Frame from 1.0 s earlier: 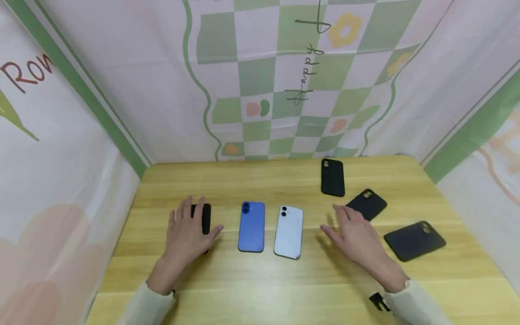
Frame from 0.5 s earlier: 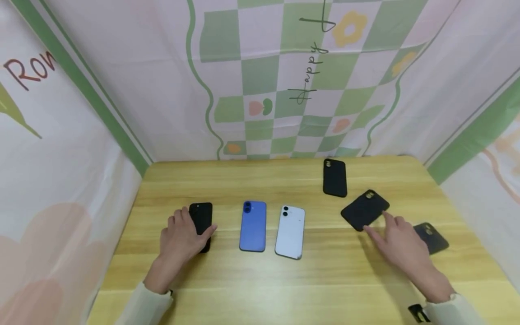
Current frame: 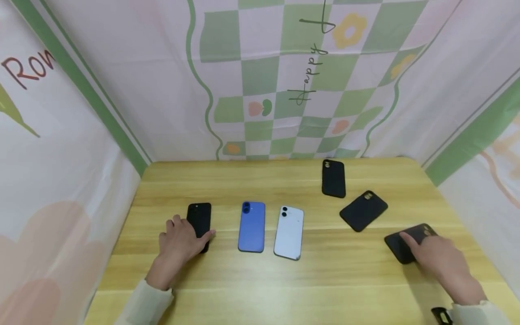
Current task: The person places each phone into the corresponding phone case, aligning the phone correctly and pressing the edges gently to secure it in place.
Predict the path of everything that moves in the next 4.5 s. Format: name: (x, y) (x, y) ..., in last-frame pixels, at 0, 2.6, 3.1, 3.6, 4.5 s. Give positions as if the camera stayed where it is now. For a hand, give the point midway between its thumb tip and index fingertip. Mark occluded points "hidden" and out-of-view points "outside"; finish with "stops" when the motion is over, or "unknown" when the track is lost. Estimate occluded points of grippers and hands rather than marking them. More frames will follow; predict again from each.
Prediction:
black smartphone: (198, 225) (203, 221) (204, 220) (213, 214) (254, 221)
black phone case: (412, 244) hidden (416, 219) (399, 205) (342, 185)
left hand: (209, 230) (208, 222) (213, 219) (230, 208) (267, 210)

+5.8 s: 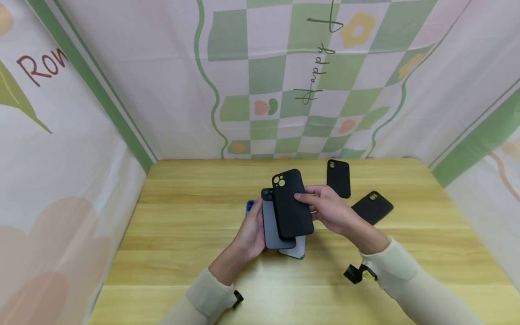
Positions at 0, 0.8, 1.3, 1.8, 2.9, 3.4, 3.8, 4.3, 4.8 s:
black smartphone: (272, 221) (280, 220) (280, 218) (279, 217) (281, 220) (282, 221) (283, 222) (283, 223) (284, 226)
black phone case: (292, 204) (280, 212) (279, 213) (278, 214) (281, 219) (282, 220) (283, 221) (283, 223) (284, 226)
left hand: (276, 197) (281, 196) (283, 197) (283, 199) (288, 200) (289, 201) (290, 203) (290, 206) (292, 209)
right hand: (303, 198) (290, 204) (291, 207) (300, 202) (292, 190) (292, 190) (293, 192) (280, 194) (279, 197)

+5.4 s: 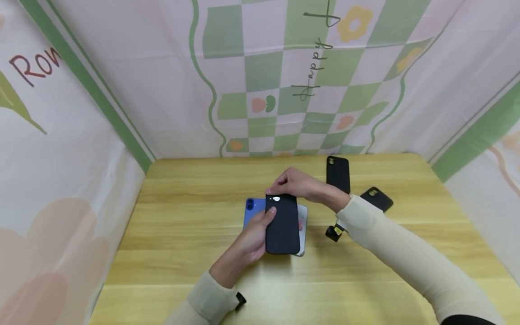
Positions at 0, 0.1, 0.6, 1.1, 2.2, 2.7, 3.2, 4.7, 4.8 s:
black smartphone: (282, 223) (280, 220) (279, 219) (278, 219) (282, 221) (276, 216) (274, 212) (276, 218) (276, 218)
black phone case: (282, 223) (280, 220) (279, 219) (278, 219) (282, 221) (276, 216) (274, 212) (276, 218) (276, 218)
left hand: (290, 206) (287, 204) (287, 202) (288, 203) (289, 212) (284, 206) (281, 204) stops
right hand: (280, 195) (282, 194) (291, 192) (294, 192) (295, 194) (293, 192) (292, 198) (295, 208) (294, 208)

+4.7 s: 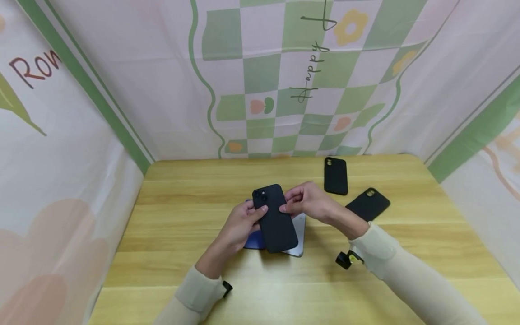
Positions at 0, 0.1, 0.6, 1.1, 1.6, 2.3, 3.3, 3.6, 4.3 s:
black smartphone: (275, 218) (275, 218) (271, 212) (267, 208) (269, 209) (272, 215) (266, 204) (268, 205) (271, 207)
black phone case: (275, 218) (275, 218) (271, 212) (267, 208) (269, 209) (272, 215) (266, 204) (268, 205) (271, 207)
left hand: (279, 204) (278, 203) (273, 196) (268, 192) (269, 195) (274, 205) (265, 196) (268, 197) (270, 199)
right hand: (293, 208) (292, 209) (289, 206) (289, 210) (292, 214) (298, 217) (301, 204) (303, 206) (305, 208)

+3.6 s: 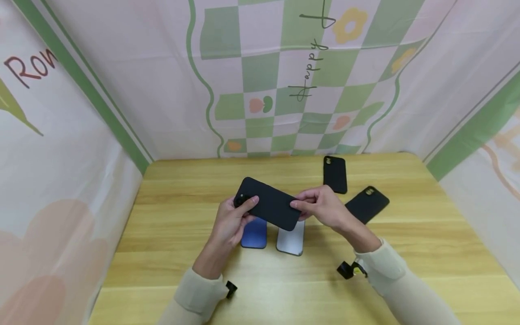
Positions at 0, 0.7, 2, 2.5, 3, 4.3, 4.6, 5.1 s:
black smartphone: (267, 204) (270, 206) (267, 202) (264, 201) (264, 202) (261, 194) (260, 194) (254, 208)
black phone case: (267, 204) (271, 206) (266, 202) (264, 202) (264, 203) (259, 195) (259, 194) (253, 208)
left hand: (267, 196) (269, 198) (265, 195) (263, 194) (263, 194) (261, 191) (259, 190) (257, 199)
right hand: (302, 205) (304, 207) (306, 208) (298, 212) (297, 215) (292, 209) (288, 210) (284, 215)

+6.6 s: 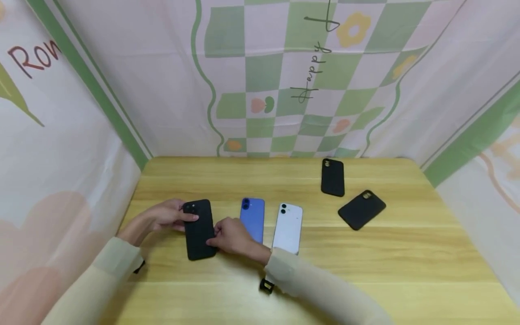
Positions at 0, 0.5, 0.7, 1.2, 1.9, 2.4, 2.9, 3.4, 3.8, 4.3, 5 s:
left hand: (210, 217) (207, 218) (206, 217) (203, 216) (214, 200) (238, 204) (255, 213) (265, 218) stops
right hand: (223, 243) (221, 242) (222, 242) (221, 241) (241, 222) (320, 194) (367, 205) (374, 213) (375, 206) (372, 209) (370, 216)

